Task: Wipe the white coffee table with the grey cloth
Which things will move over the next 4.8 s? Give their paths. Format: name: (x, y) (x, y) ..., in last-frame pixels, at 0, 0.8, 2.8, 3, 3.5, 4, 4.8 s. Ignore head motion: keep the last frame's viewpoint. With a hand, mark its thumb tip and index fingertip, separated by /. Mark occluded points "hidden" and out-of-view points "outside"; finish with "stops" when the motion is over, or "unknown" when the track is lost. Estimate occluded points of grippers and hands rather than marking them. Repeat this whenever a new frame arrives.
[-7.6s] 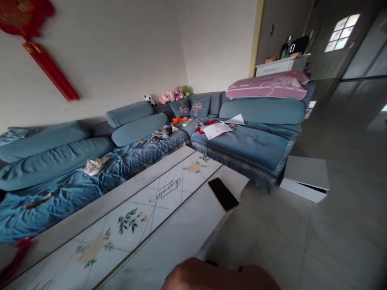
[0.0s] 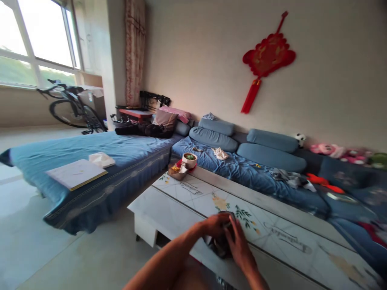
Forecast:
grey cloth: (221, 238) hidden hidden hidden (231, 240) (239, 207) (229, 210)
left hand: (221, 232)/(228, 220) (182, 206)/(181, 195) (179, 205)/(181, 194) stops

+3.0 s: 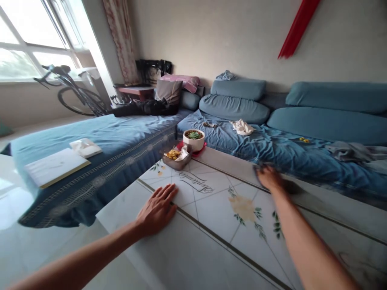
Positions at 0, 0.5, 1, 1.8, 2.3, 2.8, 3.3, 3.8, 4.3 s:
grey cloth: hidden (262, 276) (278, 215) (259, 221) outside (203, 281) (194, 267) outside outside

